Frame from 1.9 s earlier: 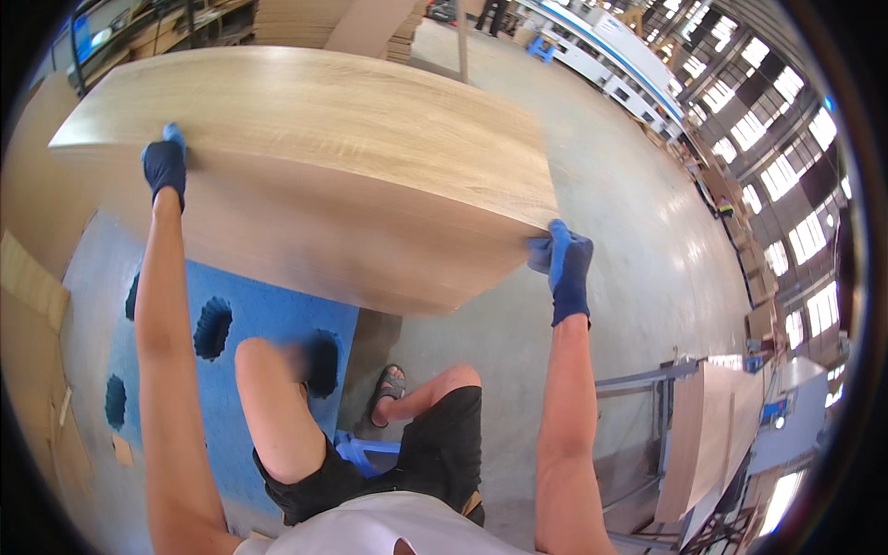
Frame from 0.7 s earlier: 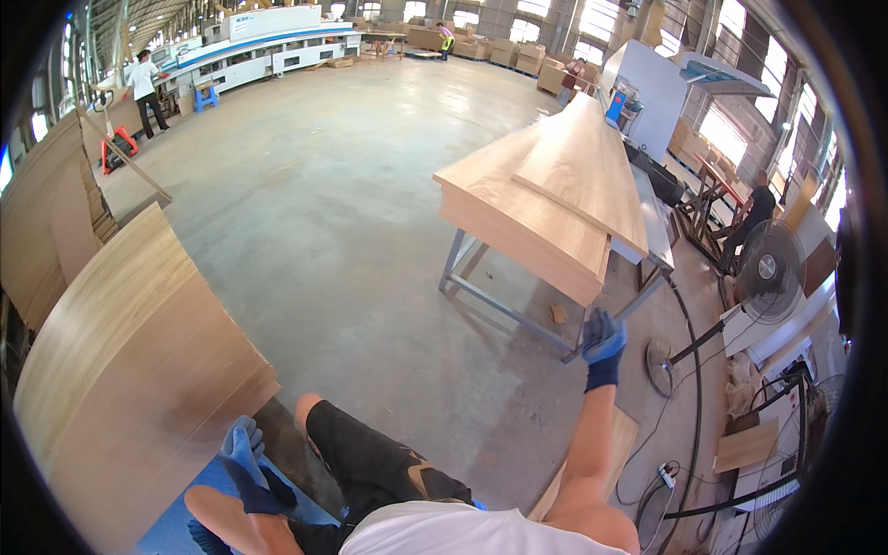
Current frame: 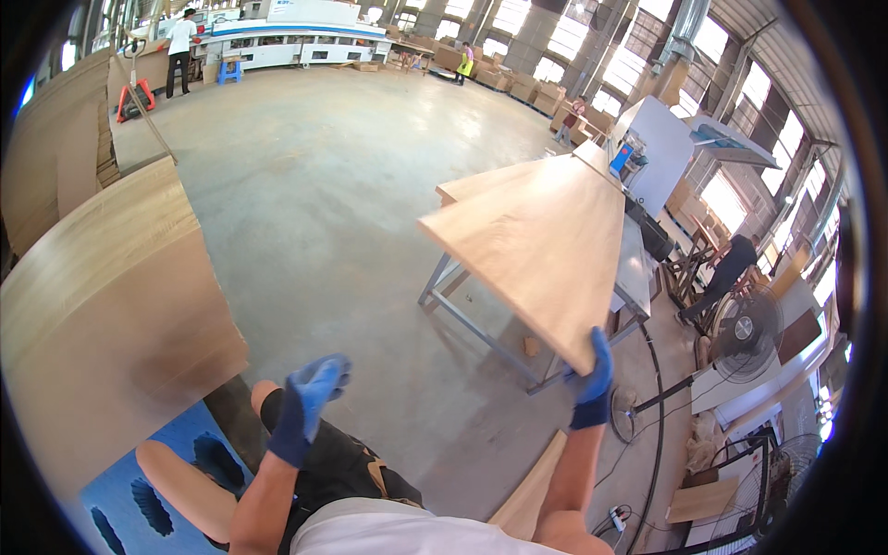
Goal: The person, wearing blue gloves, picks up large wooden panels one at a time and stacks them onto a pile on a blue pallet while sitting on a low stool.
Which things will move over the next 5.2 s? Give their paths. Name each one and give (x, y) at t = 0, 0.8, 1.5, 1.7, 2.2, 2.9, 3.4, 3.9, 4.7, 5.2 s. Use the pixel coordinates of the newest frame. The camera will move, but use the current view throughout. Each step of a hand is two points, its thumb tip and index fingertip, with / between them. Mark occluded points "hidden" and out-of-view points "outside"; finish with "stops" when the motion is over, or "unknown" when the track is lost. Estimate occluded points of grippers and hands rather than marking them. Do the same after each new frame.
large light wood panel: (548, 236) (249, 326) (117, 317) (88, 300) (72, 295) (69, 273) (70, 270) (68, 269) (83, 239) (83, 239)
right hand: (597, 330)/(586, 324) (604, 323)/(588, 310) (203, 307)/(193, 309) (103, 370)/(97, 374) (237, 234)/(239, 243) (204, 212)/(211, 227) (200, 215)/(215, 230) (193, 230)/(204, 224) (280, 269)/(275, 274) (523, 359)/(512, 352)

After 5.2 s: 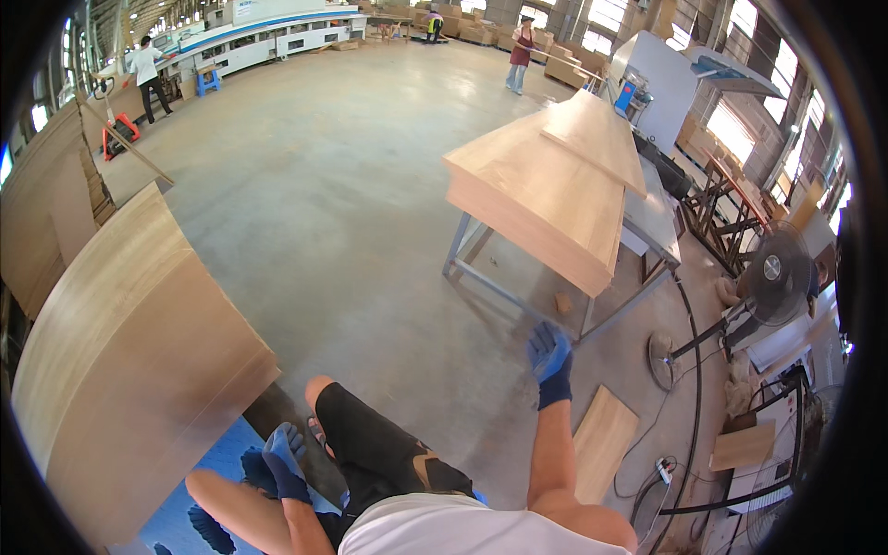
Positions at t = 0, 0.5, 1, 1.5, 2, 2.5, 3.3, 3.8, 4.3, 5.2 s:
large light wood panel: (594, 135) (594, 135) (601, 135) (597, 143) (509, 245) (181, 408) (77, 375) (65, 354) (63, 341) (83, 290)
left hand: (278, 429)/(286, 423) (268, 407)/(272, 406) (299, 388)/(304, 389) (364, 324)/(374, 326) (474, 371)/(474, 352) (84, 492)/(74, 471) unknown
right hand: (561, 327)/(548, 321) (657, 233)/(647, 232) (642, 186)/(635, 190) (641, 219)/(635, 239) (552, 418)/(530, 431) (616, 299)/(599, 279) (150, 403)/(149, 407) (201, 266)/(196, 238) (188, 256)/(183, 228) (401, 262)/(405, 239)

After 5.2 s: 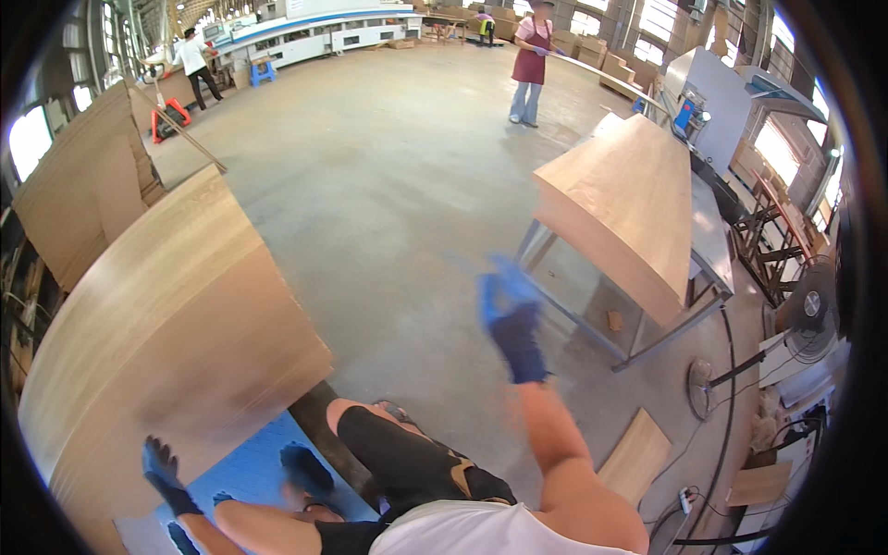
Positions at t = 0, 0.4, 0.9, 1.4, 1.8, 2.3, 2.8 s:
large light wood panel: (631, 183) (637, 189) (631, 258) (298, 351) (142, 433) (102, 355) (108, 324)
left hand: (143, 437)/(150, 434) (369, 365)/(376, 360) (547, 325)/(549, 325) (150, 414)/(154, 397) unknown
right hand: (492, 278)/(499, 256) (647, 276)/(669, 256) (586, 399)/(594, 374) (664, 308)/(632, 294) (548, 308)/(528, 288) (249, 334)/(241, 297) (248, 255)/(249, 218)

